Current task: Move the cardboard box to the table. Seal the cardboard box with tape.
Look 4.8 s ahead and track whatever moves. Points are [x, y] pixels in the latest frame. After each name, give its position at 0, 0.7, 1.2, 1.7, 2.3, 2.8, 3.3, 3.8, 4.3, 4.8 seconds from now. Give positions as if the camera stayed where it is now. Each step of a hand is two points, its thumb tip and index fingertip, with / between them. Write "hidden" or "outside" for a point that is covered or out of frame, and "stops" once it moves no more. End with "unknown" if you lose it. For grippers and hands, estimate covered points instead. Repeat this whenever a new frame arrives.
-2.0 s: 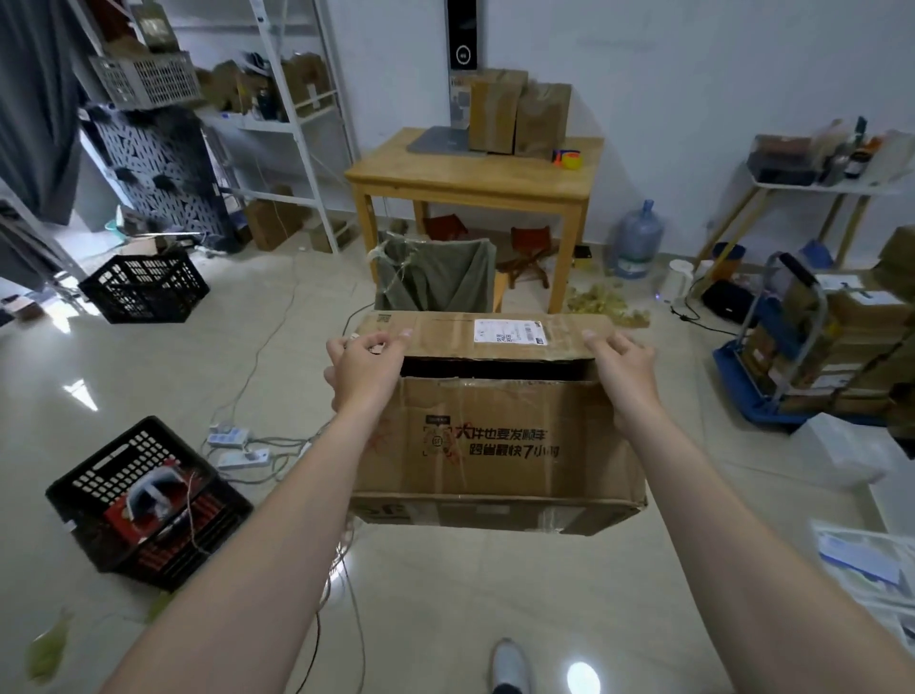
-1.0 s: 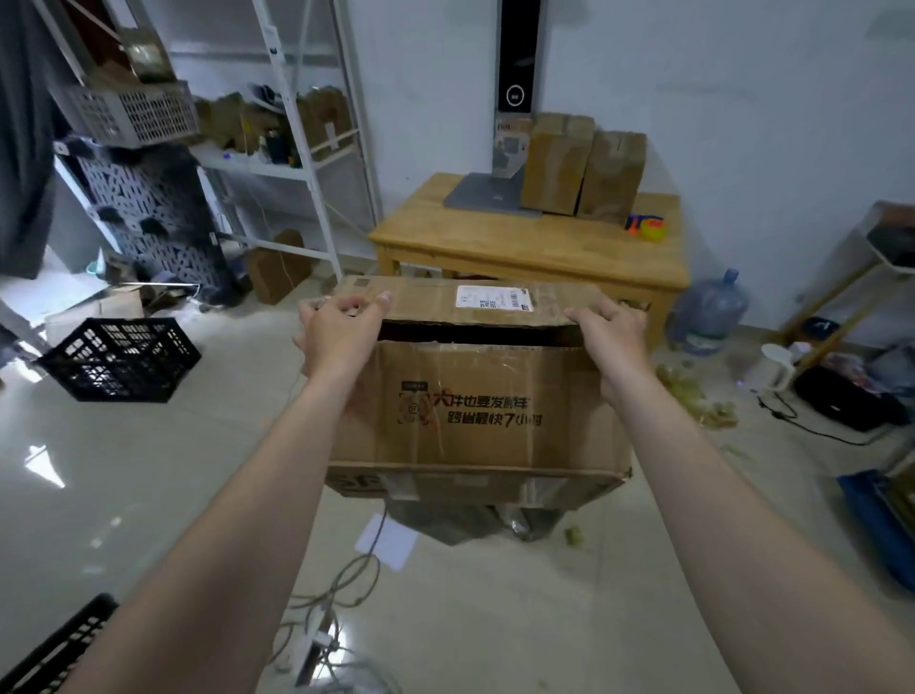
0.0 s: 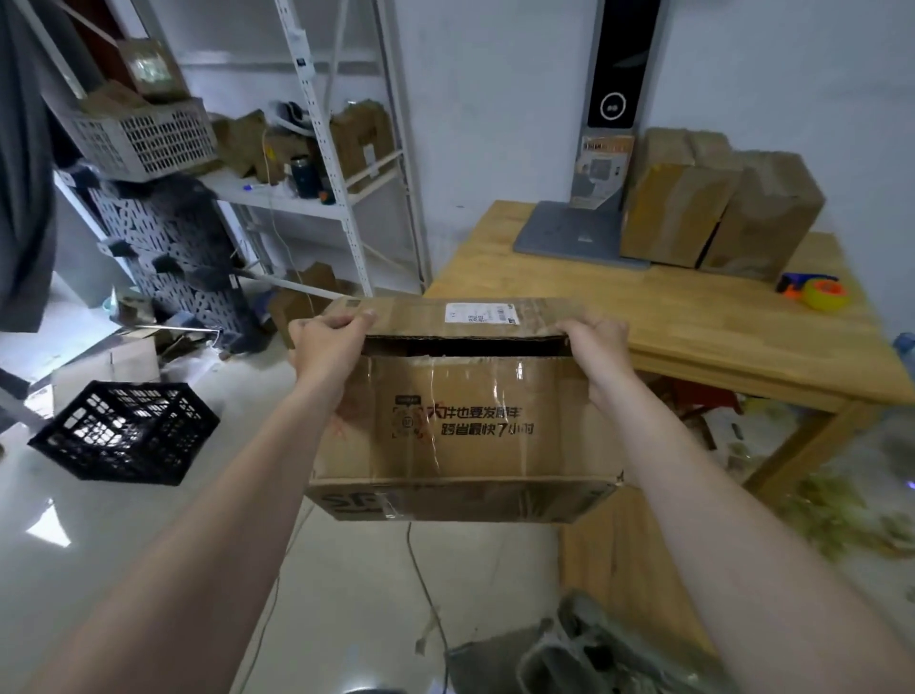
cardboard box with white shipping label: [466, 409] [355, 286] [445, 257] [544, 234] [634, 245] [706, 250] [723, 261] [716, 265] stops
left hand: [373, 304]/[364, 321] [308, 218]/[296, 218] [413, 194]/[412, 204] [511, 182]/[506, 191] [605, 203]/[598, 210] [670, 212]/[656, 218] [678, 229]/[661, 236] [722, 255]/[707, 245] [768, 234]/[758, 227] [792, 230]/[775, 230]
right hand: [551, 323]/[573, 318] [424, 241]/[443, 242] [503, 218]/[520, 222] [603, 202]/[616, 204] [698, 218]/[710, 232] [773, 226]/[780, 231] [780, 243]/[790, 245] [759, 264]/[772, 253] [811, 240]/[808, 244] [832, 275]/[848, 274]

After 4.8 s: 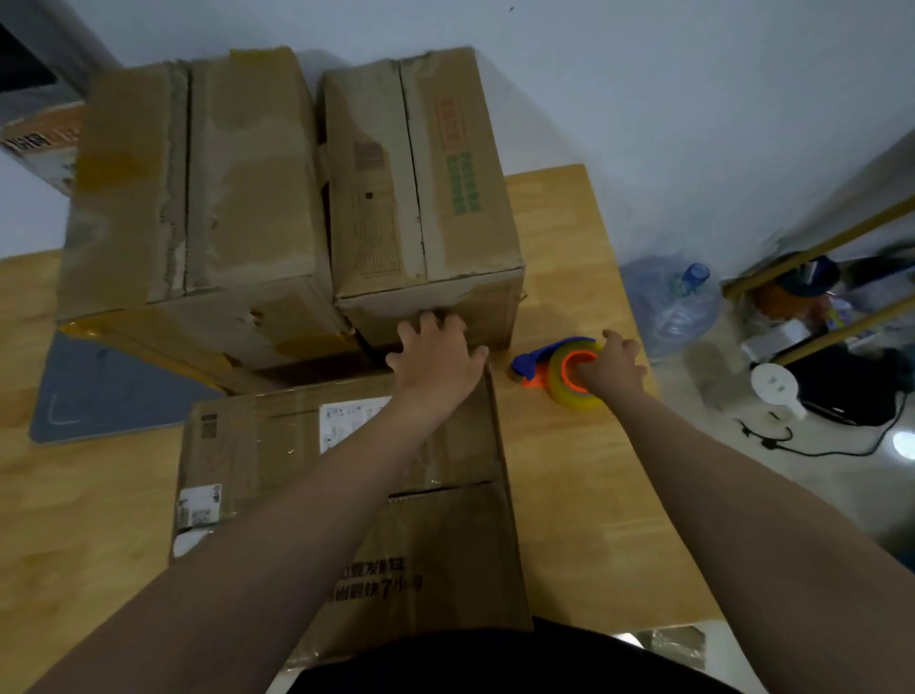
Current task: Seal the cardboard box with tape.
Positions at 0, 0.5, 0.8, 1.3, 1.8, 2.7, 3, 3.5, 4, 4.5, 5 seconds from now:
blue and orange tape dispenser: [565, 371] [573, 371] [598, 334] [512, 317] [364, 340] [284, 416] [269, 434] [306, 446] [284, 498] [277, 506] [284, 503]
left hand: [484, 345]/[460, 329] [486, 333]/[477, 331] [498, 332]/[503, 333] [374, 318]/[398, 326] [186, 377]/[204, 393] [173, 468]/[185, 460] [177, 471]/[175, 473] [96, 469]/[116, 480] [103, 538]/[119, 540] [138, 535]/[153, 533] [174, 525]/[180, 531]
right hand: [582, 366]/[608, 338] [594, 380]/[620, 348] [618, 369]/[634, 314] [541, 371]/[564, 284] [392, 406]/[404, 295] [314, 458]/[280, 390] [291, 473]/[259, 385] [355, 474]/[280, 409] [324, 524]/[247, 481] [317, 529]/[234, 494] [316, 524]/[243, 485]

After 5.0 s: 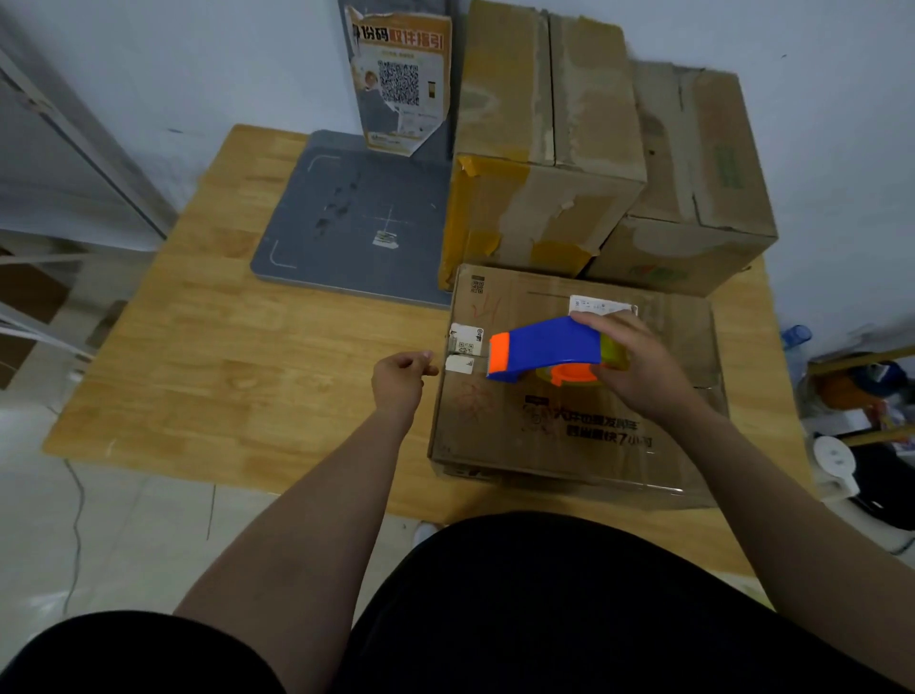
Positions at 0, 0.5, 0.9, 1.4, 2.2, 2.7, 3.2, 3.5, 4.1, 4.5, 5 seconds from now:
cardboard box with white shipping label: [576, 384] [576, 384] [576, 384] [580, 384] [555, 384] [552, 383] [557, 385] [559, 384] [554, 384] [539, 379] [506, 378]
blue and orange tape dispenser: [558, 351] [552, 350] [553, 352] [561, 347] [533, 344] [621, 351] [622, 362] [622, 359] [621, 355] [600, 353] [570, 349]
left hand: [426, 353]/[432, 359] [436, 356]/[427, 342] [449, 327]/[453, 359] [450, 334]/[452, 367] [435, 327]/[430, 363] [432, 320]/[430, 356] [449, 349]/[410, 315] [511, 387]/[468, 341] [542, 372]/[506, 329] [487, 349]/[444, 317] [443, 337]/[416, 316]
right hand: [598, 367]/[574, 311] [586, 364]/[566, 310] [591, 364]/[568, 311] [601, 357]/[581, 305] [572, 357]/[554, 305] [657, 371]/[653, 308] [658, 382]/[649, 318] [658, 380]/[649, 317] [659, 371]/[647, 312] [639, 368]/[631, 306] [600, 360]/[597, 300]

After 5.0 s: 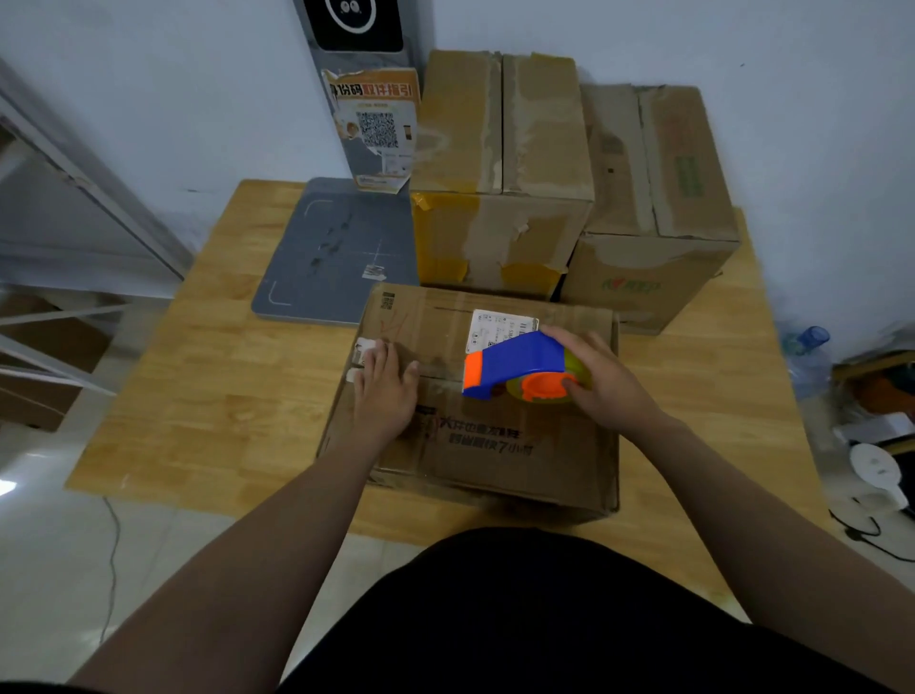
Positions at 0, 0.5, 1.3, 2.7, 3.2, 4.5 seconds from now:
cardboard box with white shipping label: [479, 398] [475, 397] [476, 397] [415, 391] [420, 388] [426, 390]
blue and orange tape dispenser: [526, 366] [610, 371] [600, 373] [522, 362] [599, 370] [603, 378]
left hand: [411, 362]/[388, 343] [412, 359]/[383, 343] [529, 415]/[514, 379] [486, 403]/[437, 360] [493, 398]/[438, 358] [554, 421]/[492, 373]
right hand: [559, 375]/[546, 317] [664, 391]/[636, 326] [651, 382]/[622, 325] [553, 380]/[552, 314] [642, 392]/[630, 331] [642, 394]/[639, 341]

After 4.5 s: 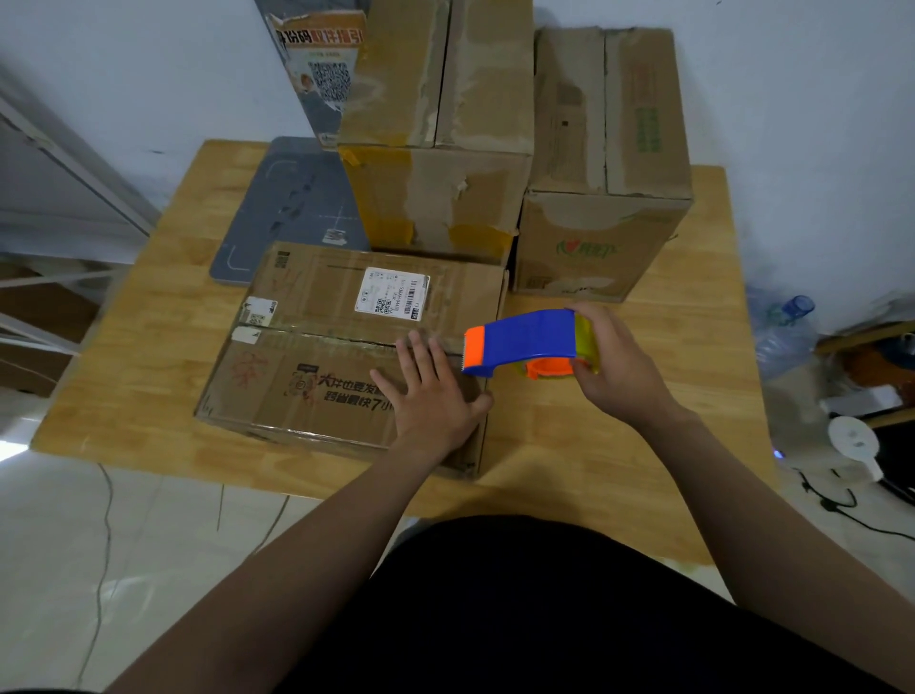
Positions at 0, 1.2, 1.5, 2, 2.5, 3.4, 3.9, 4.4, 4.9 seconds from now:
cardboard box with white shipping label: [357, 355] [373, 354] [373, 356] [374, 352] [372, 350] [373, 346] [378, 348] [385, 342] [378, 346]
blue and orange tape dispenser: [533, 343] [604, 359] [597, 361] [608, 364] [596, 362] [592, 358] [585, 363] [607, 401] [593, 399]
left hand: [488, 387]/[429, 338] [500, 375]/[491, 329] [497, 382]/[523, 347] [478, 403]/[538, 354] [474, 403]/[522, 347] [472, 400]/[489, 343] [476, 394]/[526, 353] [505, 378]/[517, 304] [460, 340]/[458, 295]
right hand: [573, 360]/[570, 304] [648, 374]/[629, 314] [629, 370]/[612, 316] [637, 382]/[621, 319] [617, 372]/[600, 318] [623, 364]/[599, 309] [616, 364]/[588, 314] [646, 401]/[618, 367] [610, 380]/[596, 344]

